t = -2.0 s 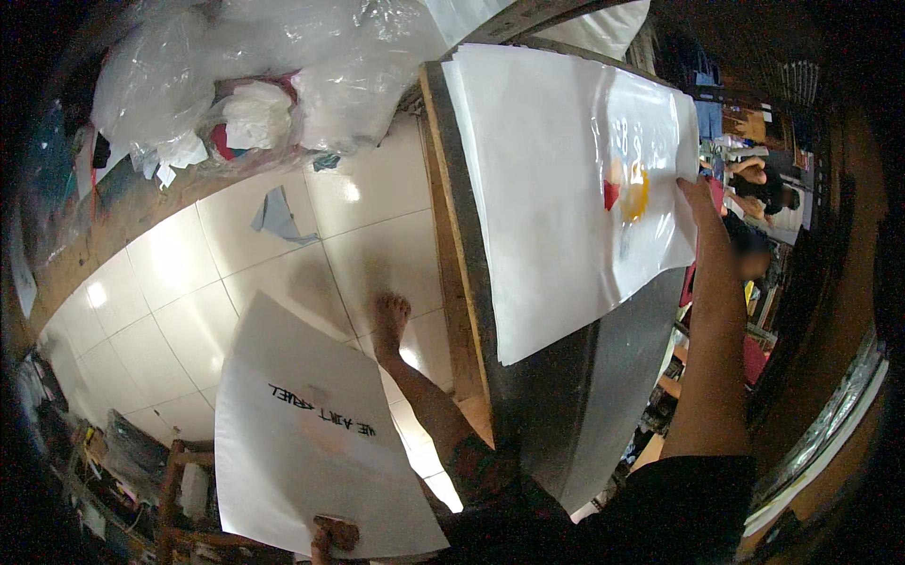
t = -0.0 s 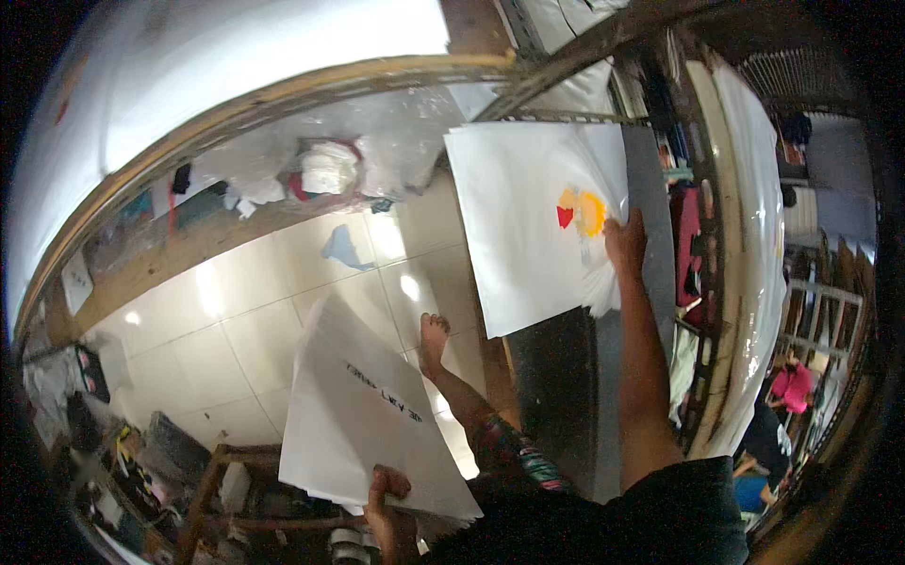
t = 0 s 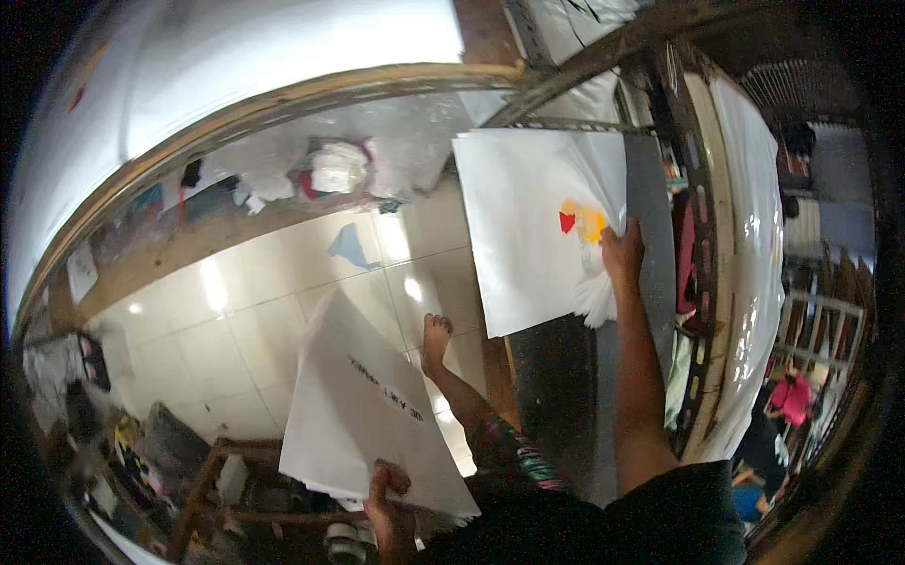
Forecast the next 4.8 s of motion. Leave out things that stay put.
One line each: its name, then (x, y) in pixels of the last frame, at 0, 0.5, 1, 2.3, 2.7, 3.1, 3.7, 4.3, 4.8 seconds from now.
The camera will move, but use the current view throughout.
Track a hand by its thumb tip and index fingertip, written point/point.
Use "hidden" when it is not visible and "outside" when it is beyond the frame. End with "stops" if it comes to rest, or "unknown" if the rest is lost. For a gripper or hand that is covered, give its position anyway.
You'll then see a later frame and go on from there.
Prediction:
stack of white plastic bags with red and yellow print: (544, 226) (468, 382) (279, 503) (164, 467) (158, 478) (156, 473) (155, 451) (182, 437) (196, 444)
stack of white plastic bags with black lettering: (365, 412) (320, 490) (282, 516) hidden hidden hidden hidden hidden hidden
left hand: (379, 468)/(390, 475) (359, 489)/(372, 489) (273, 500)/(290, 464) (152, 420)/(163, 407) (133, 444)/(142, 438) (128, 447)/(137, 434) (134, 419)/(146, 411) (160, 420)/(174, 402) (179, 426)/(191, 420)
right hand: (609, 229)/(624, 217) (517, 364)/(503, 329) (280, 525)/(270, 476) (180, 468)/(138, 454) (193, 466)/(149, 450) (155, 456)/(137, 445) (157, 485)/(159, 468) (191, 426)/(170, 407) (182, 409)/(178, 401)

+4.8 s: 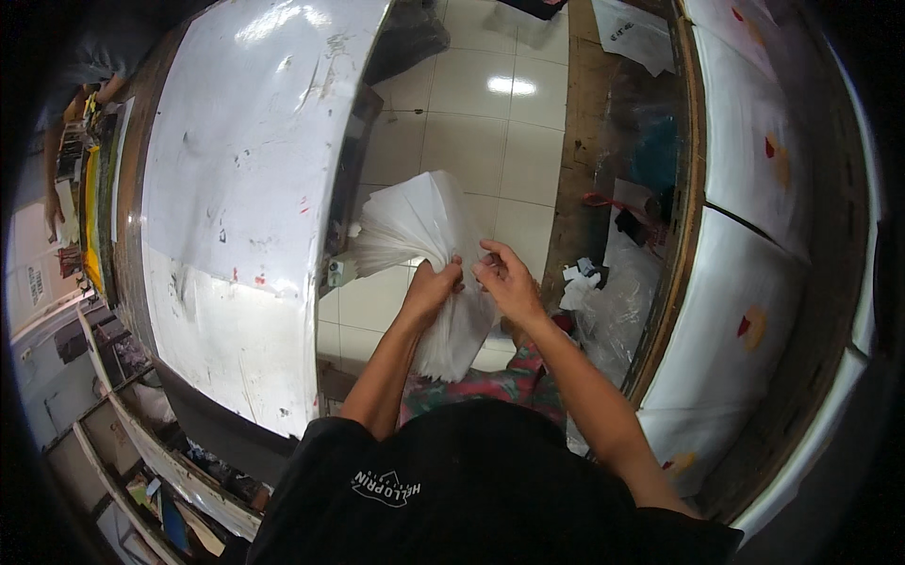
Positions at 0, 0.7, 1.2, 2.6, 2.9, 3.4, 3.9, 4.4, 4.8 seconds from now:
stack of white plastic bags with red and yellow print: (436, 261) (458, 226) (463, 232) (464, 147) (473, 165) (478, 203) (478, 205) stops
left hand: (462, 264)/(460, 271) (466, 250)/(456, 246) (461, 251)/(461, 234) (467, 143)/(493, 128) (473, 220)/(486, 212) (482, 263)/(486, 254) (446, 256)/(425, 247) (449, 264)/(458, 256) (467, 258)/(471, 252)
right hand: (474, 270)/(477, 245) (490, 230)/(451, 200) (516, 229)/(491, 198) (532, 131)/(523, 123) (518, 220)/(511, 213) (511, 259)/(506, 254) (519, 249)/(511, 240) (504, 267)/(501, 262) (499, 277)/(498, 268)

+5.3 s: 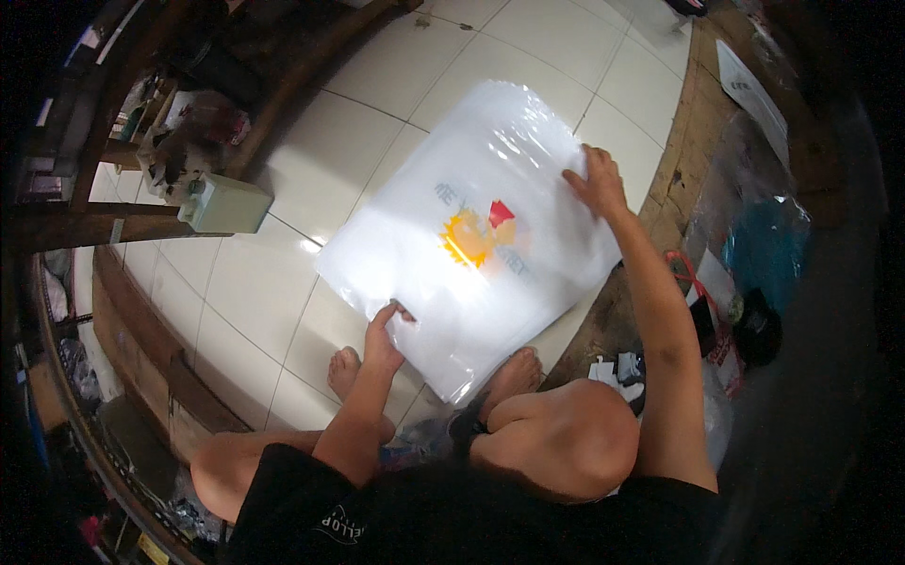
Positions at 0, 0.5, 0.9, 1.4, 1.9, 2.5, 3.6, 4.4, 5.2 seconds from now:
stack of white plastic bags with red and yellow print: (475, 240) (462, 250) (459, 251) (460, 251) (469, 230) (446, 254) (398, 302) (410, 156) (404, 222)
left hand: (395, 306)/(400, 310) (382, 330)/(386, 330) (380, 332)/(384, 333) (376, 336)/(380, 335) (390, 300)/(394, 302) (393, 306)/(394, 305) (365, 303)/(379, 303) (415, 256)/(397, 229) (407, 289)/(397, 260)
right hand: (565, 176)/(583, 150) (552, 187)/(557, 155) (542, 182)/(551, 148) (529, 183)/(533, 160) (552, 163)/(562, 138) (508, 200)/(530, 162) (427, 297)/(438, 244) (473, 274)/(481, 184) (377, 348)/(330, 173)

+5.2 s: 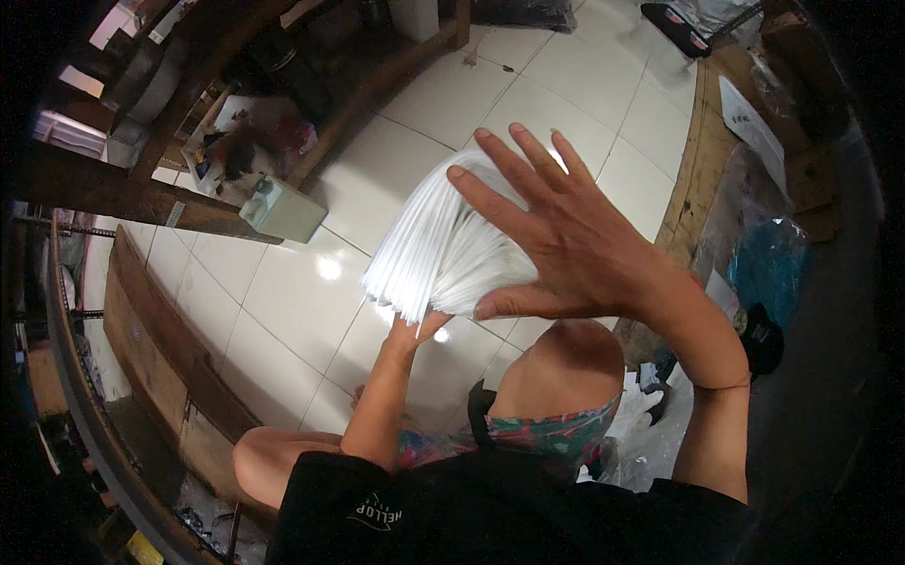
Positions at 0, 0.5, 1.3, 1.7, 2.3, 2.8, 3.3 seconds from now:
stack of white plastic bags with red and yellow print: (460, 240) (481, 230) (495, 250) (501, 254) (511, 248) (499, 242) (494, 245)
left hand: (460, 301)/(450, 275) (459, 306)/(451, 283) (465, 309)/(453, 289) (472, 305)/(459, 275) (477, 296)/(468, 266) (485, 290)/(472, 255) (484, 285)/(468, 241)
right hand: (484, 326)/(464, 178) (428, 331)/(390, 206) (435, 216)/(422, 93) (422, 195)/(407, 107) (480, 169)/(468, 66) (511, 191)/(489, 155) (512, 208)/(499, 183)

